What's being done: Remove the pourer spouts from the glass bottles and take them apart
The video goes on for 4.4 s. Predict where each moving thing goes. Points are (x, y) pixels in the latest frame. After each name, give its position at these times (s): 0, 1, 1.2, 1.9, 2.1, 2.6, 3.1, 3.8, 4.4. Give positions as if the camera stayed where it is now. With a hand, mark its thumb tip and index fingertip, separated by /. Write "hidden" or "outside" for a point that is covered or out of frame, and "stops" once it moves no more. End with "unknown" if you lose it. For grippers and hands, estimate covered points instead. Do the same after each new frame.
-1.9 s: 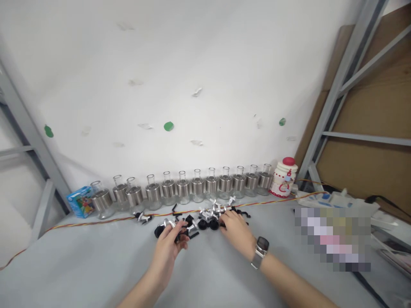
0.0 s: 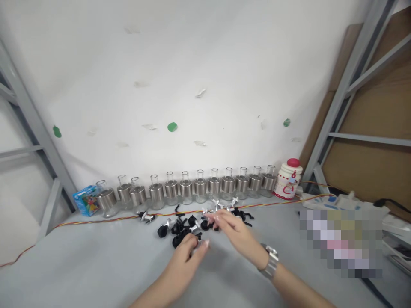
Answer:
small black tethered spout cap: hidden (238, 212) (239, 211) (208, 228) (210, 230) (212, 231) (208, 238) (205, 240) (204, 247)
left hand: (205, 242)/(210, 253) (205, 247)/(198, 238) (205, 243)/(199, 242) (203, 235)/(196, 238) (200, 232)/(201, 237) (202, 234)/(201, 243) (208, 245)/(204, 249) (203, 234)/(201, 247) (205, 253)/(207, 252)
right hand: (218, 216)/(209, 220) (248, 217)/(242, 219) (246, 217)/(239, 214) (211, 233)/(207, 235) (209, 223)/(214, 228) (210, 227)/(211, 227) (206, 231)/(212, 237) (210, 233)/(214, 243) (209, 239)/(214, 249)

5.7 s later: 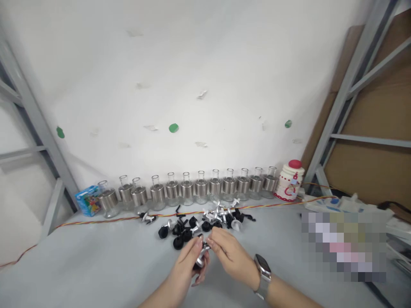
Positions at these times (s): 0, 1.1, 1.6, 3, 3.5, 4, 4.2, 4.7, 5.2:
metal pourer spout with black stopper: (201, 256) (198, 258) (193, 253) (145, 226) stops
small black tethered spout cap: (205, 245) (204, 246) (198, 241) (152, 222) stops
black rubber stopper: hidden (177, 243) (177, 243) (178, 236) (179, 234) (185, 229) (189, 230) (193, 235) (194, 242)
silver metal pourer spout: hidden hidden hidden hidden (212, 218) (214, 219) (213, 225) (204, 235) (201, 242)
left hand: (202, 240)/(206, 249) (202, 240)/(206, 246) (195, 232)/(200, 236) (182, 234)/(178, 225) (182, 239)/(181, 229) (190, 223)/(187, 224) (195, 228)/(193, 221) (194, 221)/(199, 237) (196, 230)/(196, 245)
right hand: (209, 241)/(213, 254) (208, 241)/(209, 251) (201, 265)/(197, 234) (206, 237)/(197, 228) (212, 223)/(208, 211) (220, 213)/(214, 214) (217, 217)/(215, 218) (210, 235)/(209, 235) (213, 246)/(203, 248)

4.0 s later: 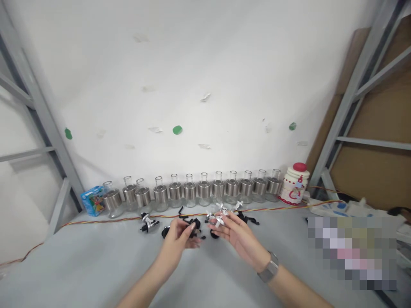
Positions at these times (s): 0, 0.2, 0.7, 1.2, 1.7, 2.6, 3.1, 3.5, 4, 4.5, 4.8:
black rubber stopper: (189, 231) (193, 231) (197, 237) (197, 244) (193, 251) (196, 254) (195, 244) (195, 248) (197, 259) (198, 246) (174, 226)
silver metal pourer spout: (218, 221) (217, 227) (207, 237) (204, 244) (199, 253) (202, 255) (202, 245) (200, 249) (203, 260) (205, 246) (179, 220)
left hand: (194, 225)/(190, 225) (199, 229)/(197, 223) (197, 222)/(203, 239) (199, 231)/(199, 247) (197, 232)/(194, 253) (197, 239)/(201, 255) (194, 226)/(194, 245) (198, 233)/(199, 250) (197, 244)/(200, 261) (206, 249)/(208, 232) (186, 218)/(183, 214)
right hand: (223, 216)/(218, 216) (221, 219)/(218, 220) (213, 237)/(212, 238) (216, 248)/(206, 250) (210, 262)/(199, 254) (203, 254)/(207, 272) (205, 246)/(202, 255) (212, 255)/(199, 252) (210, 264)/(209, 276) (207, 236)/(207, 248) (210, 236)/(201, 231)

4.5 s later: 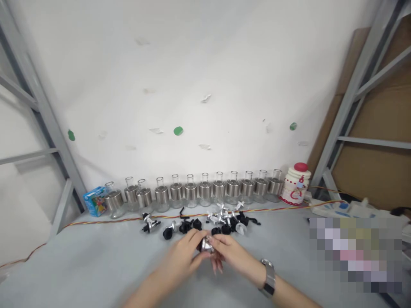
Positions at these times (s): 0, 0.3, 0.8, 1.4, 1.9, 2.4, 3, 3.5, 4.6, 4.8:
black rubber stopper: (200, 246) (176, 226) (181, 228) (181, 230) (190, 232) (194, 240) (203, 253) (194, 250) (188, 243) (189, 244)
silver metal pourer spout: (207, 246) (180, 220) (182, 222) (182, 223) (194, 228) (201, 234) (210, 248) (196, 244) (189, 239) (190, 240)
small black tethered spout cap: (254, 221) (254, 221) (254, 221) (254, 221) (254, 221) (254, 221) (254, 221) (254, 221) (248, 214) (246, 206)
left hand: (208, 249)/(210, 232) (187, 218)/(185, 214) (183, 215)/(187, 217) (180, 215)/(190, 222) (202, 231)/(198, 223) (208, 241)/(205, 233) (215, 253)/(219, 250) (198, 227)/(199, 247) (191, 222)/(191, 238) (192, 223)/(194, 239)
right hand: (209, 236)/(208, 248) (211, 236)/(202, 231) (216, 229)/(204, 217) (210, 237)/(207, 240) (216, 225)/(206, 223) (215, 227)/(215, 227) (211, 230)/(214, 240) (230, 209)/(220, 213) (249, 213)/(249, 216) (247, 206)/(246, 204)

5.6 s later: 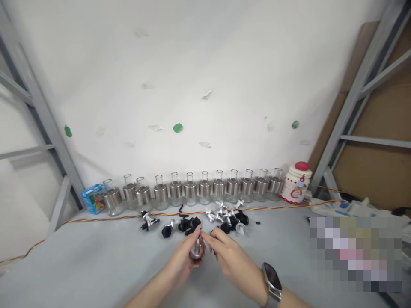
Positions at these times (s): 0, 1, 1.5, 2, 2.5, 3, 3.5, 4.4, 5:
black rubber stopper: (195, 254) (198, 256) (199, 258) (198, 256) (198, 258) (192, 246) (192, 241) (197, 246) (197, 250)
silver metal pourer spout: (197, 248) (199, 250) (200, 252) (199, 250) (199, 252) (193, 241) (199, 235) (204, 242) (201, 244)
small black tethered spout cap: (209, 242) (213, 248) (214, 249) (214, 248) (213, 251) (216, 229) (215, 228) (213, 238) (211, 242)
left hand: (199, 229)/(202, 242) (200, 229)/(203, 244) (200, 229)/(205, 246) (201, 231)/(203, 245) (201, 230)/(204, 244) (196, 225)/(197, 238) (205, 233)/(203, 237) (211, 243)/(204, 247) (214, 250)/(206, 249)
right hand: (218, 252)/(196, 233) (219, 249)/(197, 231) (218, 248)/(197, 234) (219, 248)/(198, 236) (215, 250)/(197, 243) (218, 227)/(214, 225) (215, 225)/(214, 231) (215, 233)/(212, 231) (218, 239)/(218, 229)

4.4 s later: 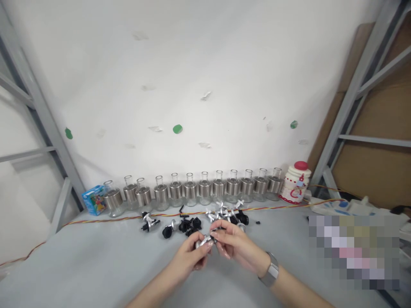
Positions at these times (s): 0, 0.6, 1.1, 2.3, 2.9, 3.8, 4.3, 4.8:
small black tethered spout cap: (214, 238) (212, 242) (210, 251) (208, 247) (209, 246) (212, 250) (209, 246) (211, 237)
left hand: (211, 243)/(205, 247) (214, 250)/(207, 249) (214, 254)/(216, 257) (210, 250)/(213, 254) (209, 251)/(213, 251) (206, 253)/(214, 247) (210, 248)/(211, 250) (204, 238)/(204, 247)
right hand: (215, 233)/(213, 231) (219, 239)/(218, 229) (219, 246)/(222, 236) (214, 243)/(225, 236) (214, 241)/(225, 236) (217, 247)/(228, 244) (217, 242)/(224, 243) (215, 226)/(216, 233)

